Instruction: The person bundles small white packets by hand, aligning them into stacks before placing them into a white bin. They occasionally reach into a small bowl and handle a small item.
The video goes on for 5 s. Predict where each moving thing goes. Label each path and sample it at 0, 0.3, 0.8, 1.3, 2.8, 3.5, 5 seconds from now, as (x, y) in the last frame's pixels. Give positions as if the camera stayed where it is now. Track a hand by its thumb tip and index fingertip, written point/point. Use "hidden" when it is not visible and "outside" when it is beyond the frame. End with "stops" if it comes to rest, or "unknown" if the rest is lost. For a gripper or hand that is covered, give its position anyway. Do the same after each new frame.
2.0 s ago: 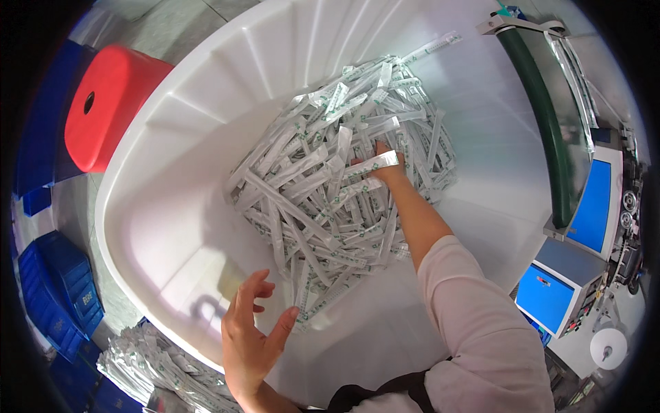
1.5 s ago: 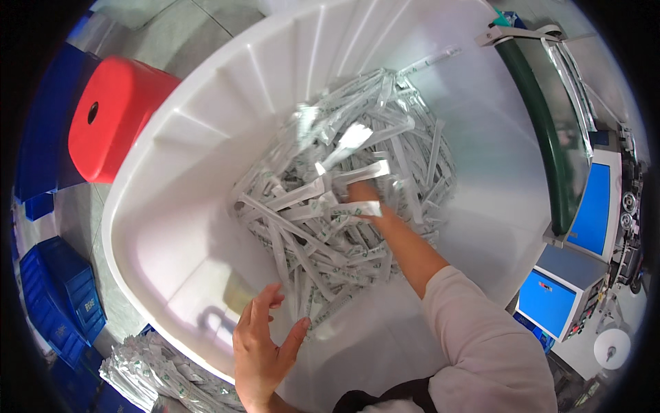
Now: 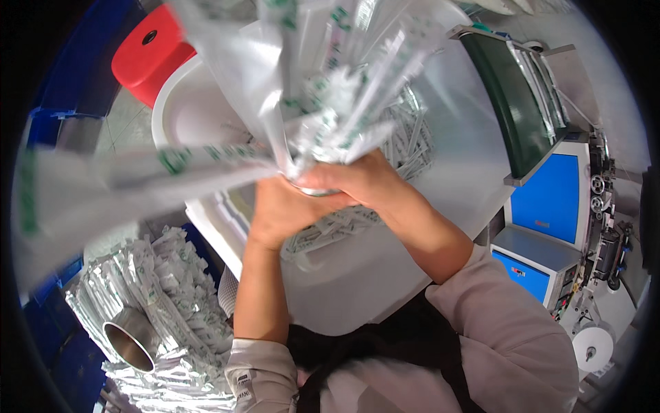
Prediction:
bundle of white packets: (309, 145) (198, 160) (203, 153) (195, 193) (365, 327) (372, 314) (323, 328)
left hand: (342, 198)/(311, 140) (248, 155)/(232, 145) (250, 155)/(235, 145) (236, 195)/(225, 167) (349, 362)/(398, 307) (349, 358)/(403, 298) (319, 320)/(319, 289)
right hand: (301, 174)/(290, 135) (284, 163)/(294, 128) (314, 196)/(310, 169) (400, 150)/(390, 126) (333, 291)/(289, 208) (358, 192)/(321, 169) (365, 343)/(349, 325)

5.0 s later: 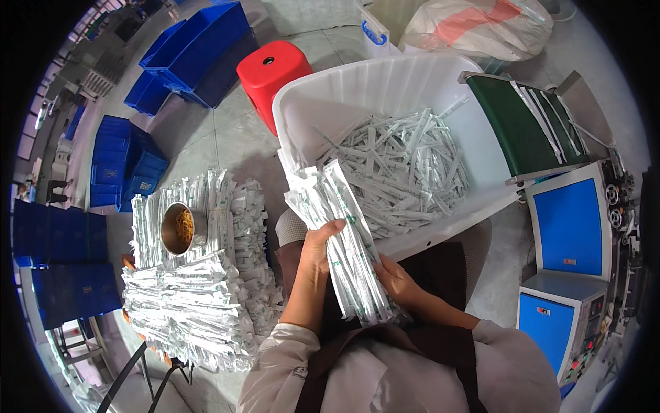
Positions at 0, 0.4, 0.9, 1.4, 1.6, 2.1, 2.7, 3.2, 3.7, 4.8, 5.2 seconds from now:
bundle of white packets: (340, 243) (315, 260) (298, 264) (284, 289) (266, 289) (238, 295) (302, 259) (303, 274) (346, 282) (210, 339) (195, 344)
left hand: (339, 224)/(347, 213) (310, 245)/(320, 229) (297, 277)/(309, 242) (285, 300)/(313, 252) (287, 292)/(287, 263) (248, 302)/(246, 281) (309, 303)/(300, 256) (306, 285)/(323, 257) (366, 294)/(389, 256) (204, 329)/(205, 344) (185, 324)/(172, 325)
right hand: (370, 268)/(362, 258) (376, 221)/(376, 215) (342, 327)/(325, 304) (247, 261)/(252, 262) (218, 259)/(225, 262) (195, 216)/(197, 215) (281, 195)/(275, 190) (304, 235)/(287, 187) (345, 278)/(292, 199) (364, 257)/(359, 255) (367, 255)/(362, 248)

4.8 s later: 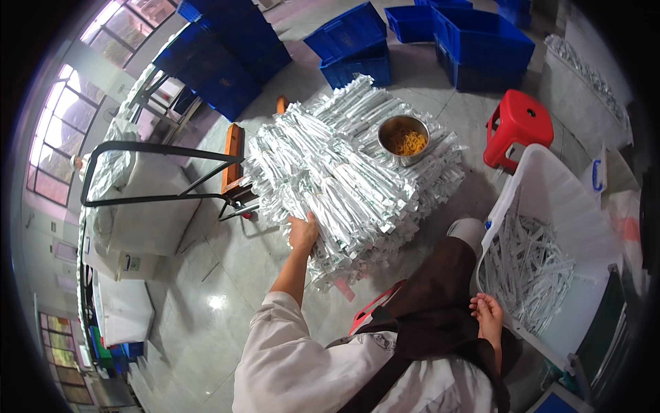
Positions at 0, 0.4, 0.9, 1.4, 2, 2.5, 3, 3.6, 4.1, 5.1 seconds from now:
bundle of white packets: hidden hidden hidden hidden (515, 282) (548, 261) (555, 220) (560, 214) (547, 216) (578, 223)
left hand: (313, 212)/(293, 220) (314, 192)/(301, 181) (538, 206)/(537, 195) (533, 219)/(532, 206) (533, 217)/(530, 205) (531, 250)/(518, 239) (552, 257)/(555, 241) (554, 240)/(556, 225) (541, 247)/(544, 230) (575, 254)/(588, 224)
right hand: (483, 298)/(480, 294) (486, 299)/(484, 292) (502, 288)/(518, 281) (469, 310)/(489, 298) (520, 305)/(518, 303) (550, 298)/(551, 293) (529, 267)/(541, 253) (570, 250)/(576, 242) (637, 252)/(635, 242) (575, 237)/(568, 230)

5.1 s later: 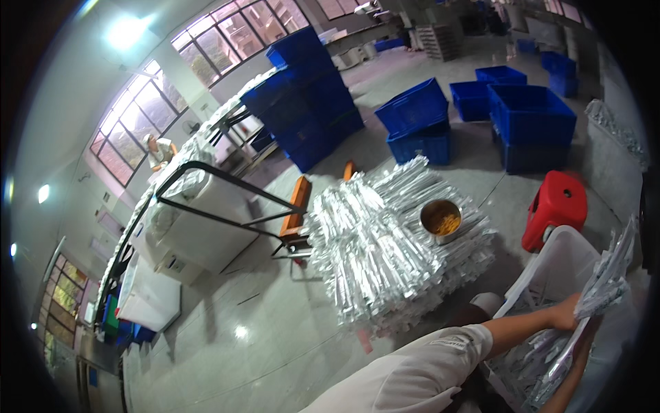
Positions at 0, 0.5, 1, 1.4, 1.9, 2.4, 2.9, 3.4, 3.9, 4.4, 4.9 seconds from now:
bundle of white packets: (593, 305) (600, 309) (584, 283) (579, 277) (571, 295) (545, 309) (516, 376) (506, 389) (500, 378) (501, 351) (498, 370)
left hand: (579, 334)/(598, 303) (582, 321)/(594, 295) (582, 310)/(588, 294) (581, 304)/(584, 292) (582, 297)/(596, 284) (548, 318)/(563, 317) (521, 372)/(525, 387) (517, 374)/(520, 393) (518, 367)/(523, 372) (511, 351)/(525, 348) (498, 369)/(515, 381)
right hand: (591, 320)/(587, 313) (584, 345)/(593, 334) (569, 347)/(572, 343) (564, 330)/(582, 321) (571, 324)/(561, 310) (562, 331)/(575, 324) (558, 341)/(568, 328) (560, 342)/(565, 325) (540, 366)/(554, 348) (482, 375)/(484, 365) (523, 340)/(515, 337)

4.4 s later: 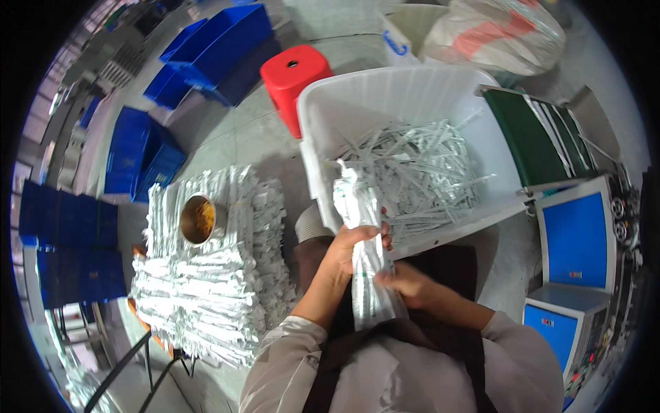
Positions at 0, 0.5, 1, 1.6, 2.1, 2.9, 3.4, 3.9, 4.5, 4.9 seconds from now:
bundle of white packets: (366, 243) (386, 258) (340, 216) (340, 216) (370, 227) (358, 259) (274, 269) (258, 294) (269, 279) (355, 249)
yellow rubber band: hidden hidden hidden hidden hidden hidden hidden (227, 223) (263, 221) (304, 220)
left hand: (373, 235)/(384, 212) (383, 260)/(414, 238) (340, 236)/(358, 223) (349, 229)/(360, 220) (369, 217)/(371, 197) (359, 257)/(387, 234) (295, 279)/(307, 245) (264, 301)/(265, 274) (273, 280)/(270, 259) (355, 268)/(370, 234)
right hand: (379, 278)/(371, 264) (371, 214)/(362, 219) (366, 216)/(355, 199) (366, 123)/(362, 124) (367, 190)/(374, 183) (332, 220)/(317, 190) (233, 243)/(227, 234) (222, 218)/(223, 217) (265, 254)/(262, 247) (358, 164)/(355, 165)

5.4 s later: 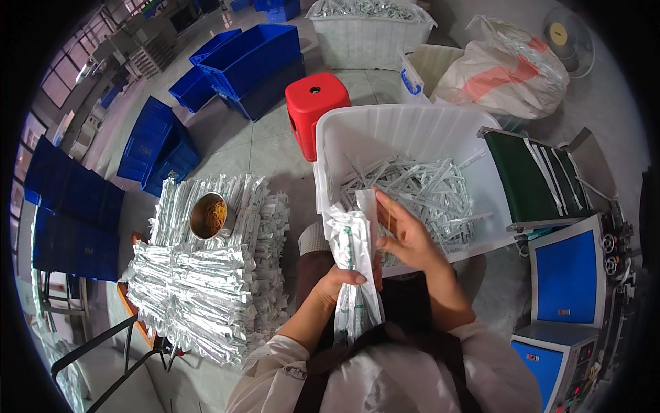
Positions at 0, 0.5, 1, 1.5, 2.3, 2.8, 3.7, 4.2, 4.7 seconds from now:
bundle of white packets: (356, 271) (378, 274) (286, 252) (149, 226) hidden hidden hidden hidden hidden
yellow rubber band: (384, 229) (334, 252) (279, 276) hidden hidden hidden hidden hidden hidden
left hand: (361, 281)/(380, 261) (396, 292)/(415, 275) (301, 300)/(293, 229) (159, 232)/(160, 217) (344, 156)/(344, 145) (362, 186)/(363, 170) (369, 189)/(370, 172) (371, 188)/(372, 171) (376, 196)/(371, 189)
right hand: (375, 240)/(377, 195) (398, 249)/(382, 201) (291, 281)/(277, 240) (323, 244)/(316, 231) (403, 234)/(411, 230) (394, 213)/(415, 208) (378, 228)/(406, 229) (391, 230)/(406, 229) (432, 203)/(439, 199)

